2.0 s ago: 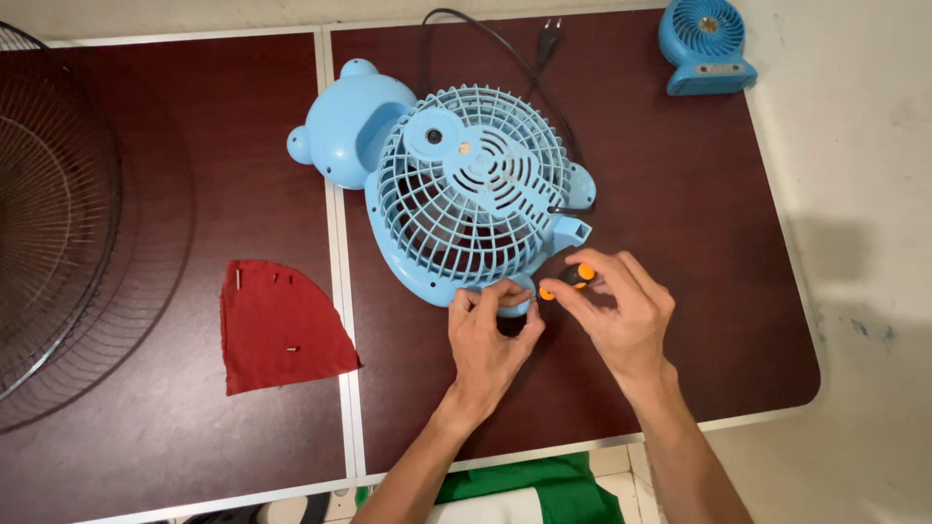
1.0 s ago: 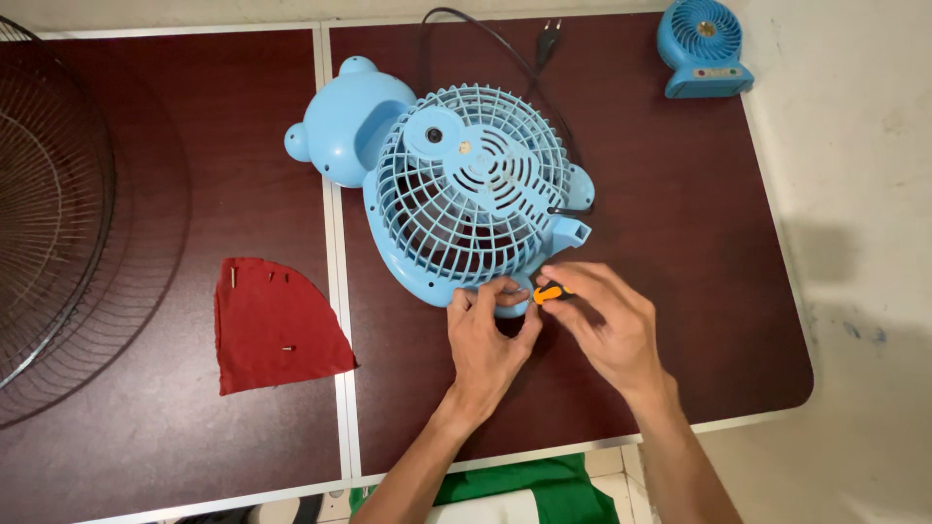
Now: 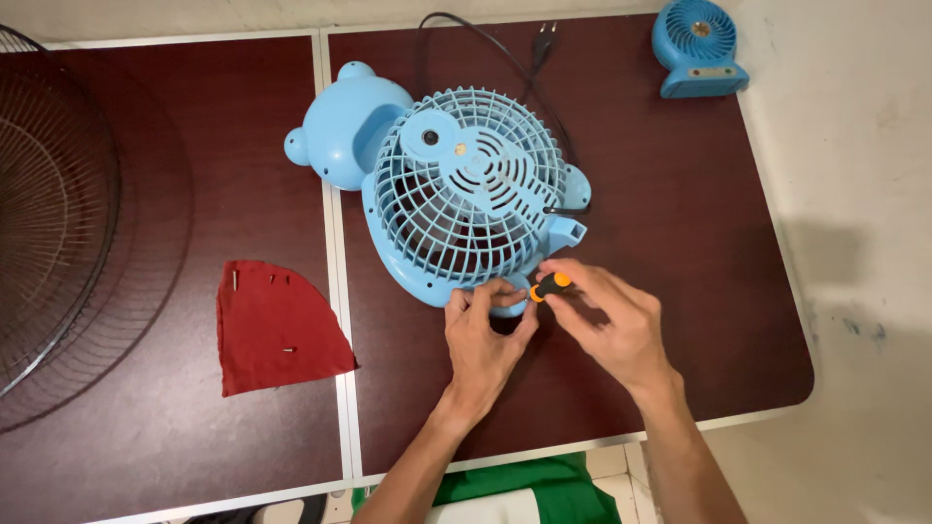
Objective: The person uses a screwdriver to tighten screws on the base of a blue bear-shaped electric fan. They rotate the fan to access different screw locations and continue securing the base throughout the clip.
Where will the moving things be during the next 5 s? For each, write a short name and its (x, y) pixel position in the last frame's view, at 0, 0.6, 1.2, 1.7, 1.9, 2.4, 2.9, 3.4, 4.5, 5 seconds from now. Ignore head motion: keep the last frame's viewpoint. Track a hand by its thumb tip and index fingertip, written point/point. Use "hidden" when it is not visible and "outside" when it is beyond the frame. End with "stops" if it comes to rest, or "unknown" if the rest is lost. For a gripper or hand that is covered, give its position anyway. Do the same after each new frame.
blue bear-shaped electric fan: (447, 185) (447, 185) (447, 185) (447, 185) (447, 185) (447, 185) (447, 185) (455, 188) (492, 197) (479, 186)
orange and black screwdriver: (548, 287) (557, 293) (555, 290) (550, 278) (554, 277) (599, 261) (650, 234) (607, 182) (603, 284) (582, 294)
left hand: (532, 306)/(511, 286) (532, 305)/(509, 284) (530, 302)/(505, 286) (528, 302)/(509, 287) (534, 303)/(509, 289) (535, 307)/(514, 289) (515, 324)/(489, 305) (456, 312)/(405, 289) (385, 255)/(380, 250) (386, 308)/(382, 303)
right hand: (549, 294)/(554, 259) (560, 302)/(562, 266) (547, 292)/(563, 265) (537, 277)/(570, 250) (544, 280)/(564, 247) (601, 262)/(638, 222) (668, 222)/(684, 188) (584, 175)/(588, 156) (573, 282)/(583, 283) (598, 292)/(568, 270)

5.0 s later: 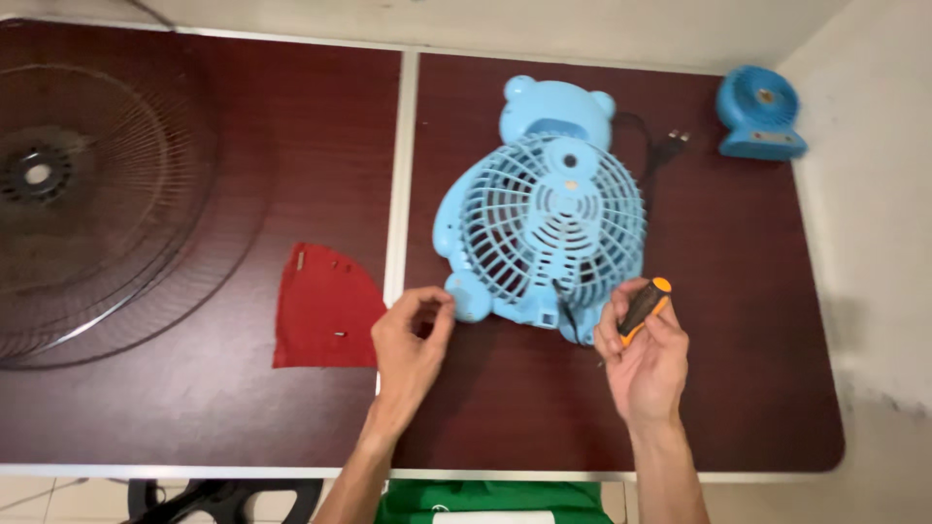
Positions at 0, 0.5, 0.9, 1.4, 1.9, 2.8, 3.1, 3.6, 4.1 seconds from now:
orange and black screwdriver: (639, 316) (437, 288) (402, 269) (413, 276) (554, 304) (694, 329) (692, 310) (675, 306) (672, 303)
long silver screw: (300, 261) (300, 261) (295, 255) (376, 285) (472, 320) hidden hidden hidden hidden
left hand: (449, 301)/(446, 296) (322, 294)/(319, 285) (269, 250)/(260, 238) (285, 249)/(282, 241) (456, 313)/(453, 300) (613, 334)/(634, 324) (631, 310)/(651, 294) (622, 312)/(629, 301) (621, 311)/(627, 301)
right hand: (656, 316)/(629, 292) (443, 287)/(436, 259) (405, 268)/(404, 245) (414, 279)/(416, 252) (564, 314)/(574, 283) (693, 336)/(704, 304) (684, 314)/(697, 288) (669, 310)/(677, 286) (665, 310)/(673, 286)

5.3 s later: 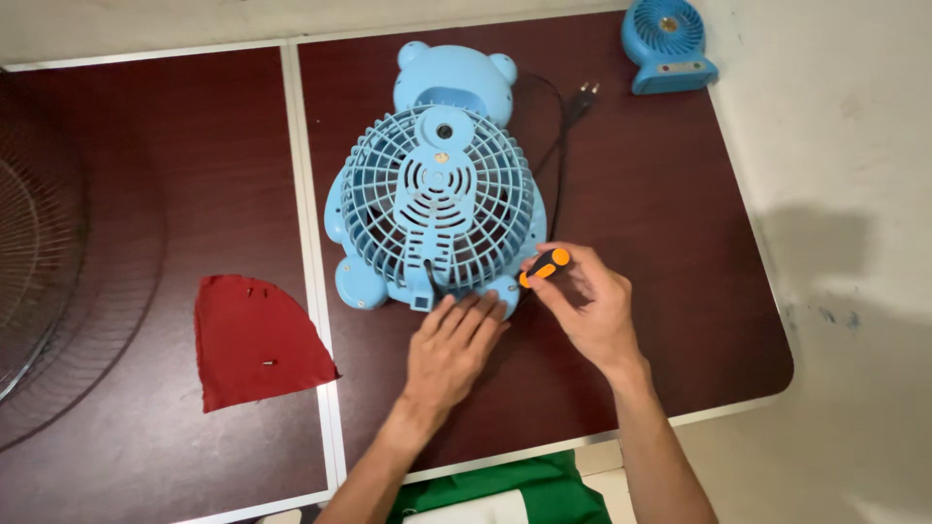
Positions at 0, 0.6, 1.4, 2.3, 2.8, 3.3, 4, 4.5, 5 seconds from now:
blue bear-shaped electric fan: (438, 185) (412, 191) (414, 187) (447, 186) (458, 191) (459, 189) (450, 192) stops
orange and black screwdriver: (542, 268) (459, 288) (468, 281) (458, 290) (425, 299) (429, 295) (434, 299) (419, 293) (423, 296)
left hand: (500, 327)/(501, 303) (430, 340)/(416, 322) (449, 322)/(407, 310) (444, 326)/(411, 296) (418, 331)/(395, 294) (429, 317)/(423, 305) (410, 310)/(407, 287) (422, 309)/(416, 275) (428, 309)/(416, 281)
right hand: (535, 277)/(543, 247) (451, 299)/(454, 263) (460, 293)/(465, 259) (450, 304)/(456, 266) (436, 309)/(427, 269) (433, 298)/(446, 279) (420, 303)/(430, 285) (425, 299)/(422, 273) (430, 302)/(421, 276)

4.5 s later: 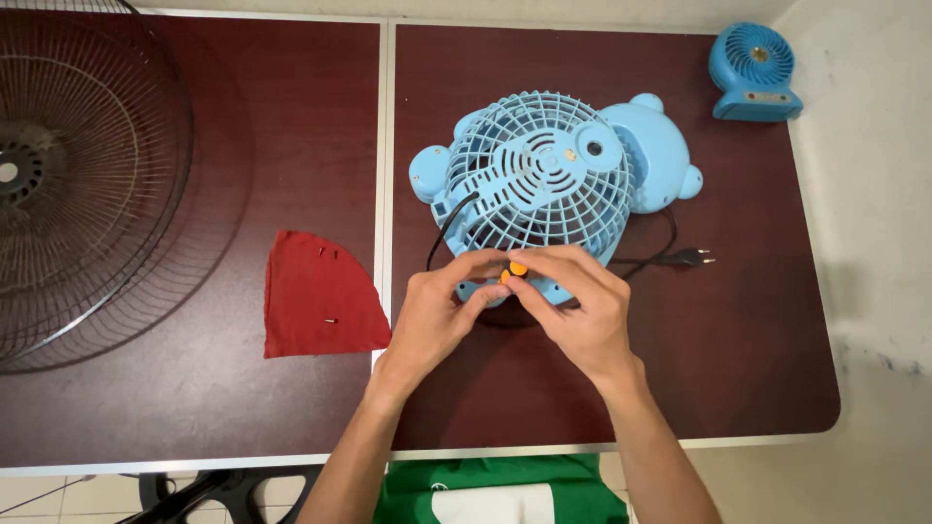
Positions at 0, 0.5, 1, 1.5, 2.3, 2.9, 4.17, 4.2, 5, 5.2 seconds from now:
left hand: (506, 289)/(504, 256) (509, 291)/(502, 262) (505, 296)/(502, 273) (497, 302)/(478, 270) (499, 305)/(478, 273) (498, 307)/(479, 273) (498, 305)/(477, 272) (498, 305)/(477, 271) (495, 294)/(478, 275) (494, 293)/(477, 276)

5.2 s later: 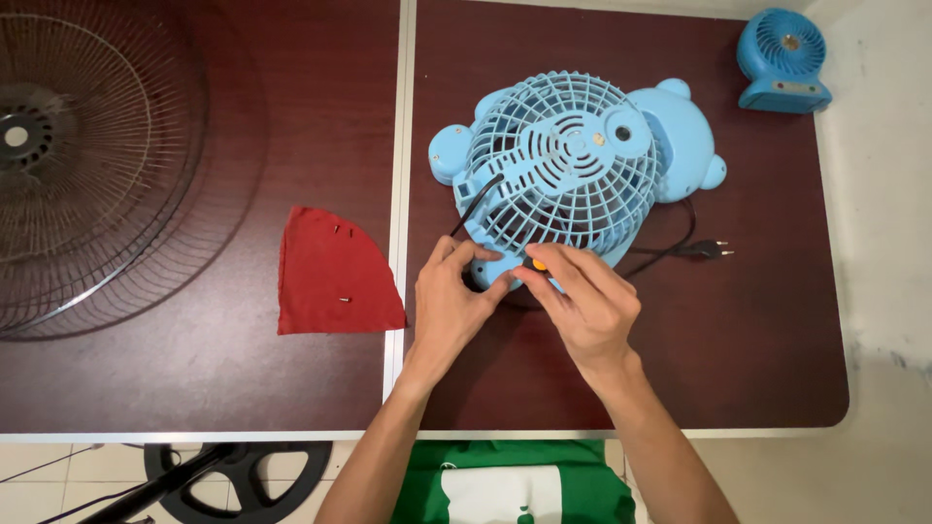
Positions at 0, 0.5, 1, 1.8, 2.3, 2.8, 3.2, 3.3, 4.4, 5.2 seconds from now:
orange and black screwdriver: (532, 265) (532, 264) (535, 266) (546, 254) (520, 253) (584, 247) (665, 254) (669, 254) (581, 271) (611, 277)
small dark screw: (351, 231) (351, 231) (351, 231) (351, 231) (351, 231) (373, 231) (392, 231) (436, 249) (484, 258) (539, 287)
left hand: (510, 276)/(493, 258) (511, 276)/(494, 256) (510, 279)/(495, 258) (501, 284)/(499, 270) (362, 243)/(356, 235) (336, 222)/(330, 215) (385, 238)/(381, 226) (430, 256)/(426, 242) (486, 260)/(476, 241) (543, 292)/(536, 274)
right hand: (521, 264)/(538, 242) (528, 266)/(546, 235) (541, 269)/(543, 231) (562, 245)/(566, 218) (535, 251)/(552, 220) (601, 245)/(622, 225) (698, 249)/(702, 231) (703, 248)/(701, 232) (609, 265)/(605, 246) (623, 280)/(643, 254)

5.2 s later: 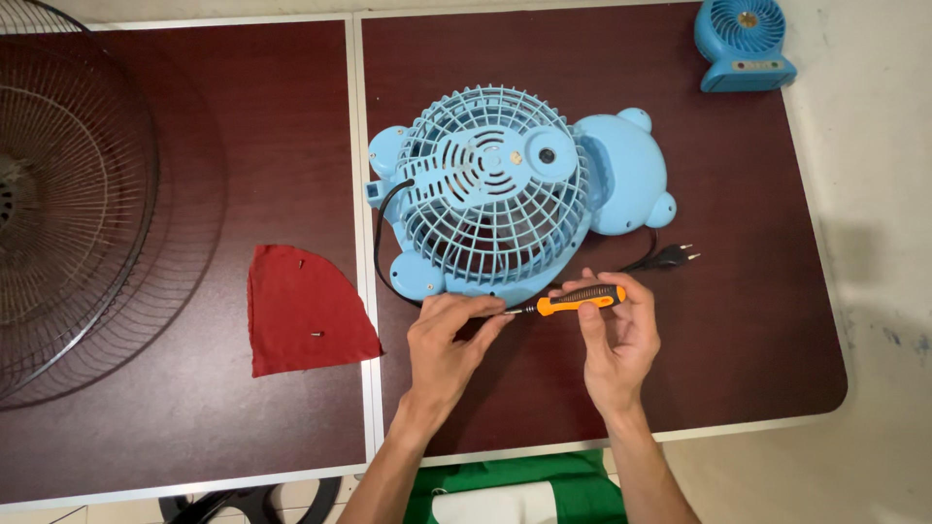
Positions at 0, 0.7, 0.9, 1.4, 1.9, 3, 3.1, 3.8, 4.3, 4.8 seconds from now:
orange and black screwdriver: (571, 300) (555, 298) (538, 292) (523, 284) (514, 284) (501, 280) (502, 282) (510, 277) (500, 281) (500, 282)
left hand: (507, 319)/(497, 303) (506, 310)/(499, 297) (502, 306)/(492, 292) (492, 307)/(486, 290) (489, 304)/(483, 289) (492, 302)/(486, 275) (502, 303)/(489, 272) (506, 304)/(490, 278) (489, 293)/(485, 269) (492, 289)/(488, 268)
right hand: (582, 302)/(599, 273) (557, 304)/(572, 274) (537, 299)/(549, 268) (519, 291)/(530, 258) (512, 292)/(522, 257) (510, 281)/(518, 267) (500, 285)/(519, 268) (497, 283)/(525, 265) (500, 290)/(514, 264) (503, 284)/(504, 269)

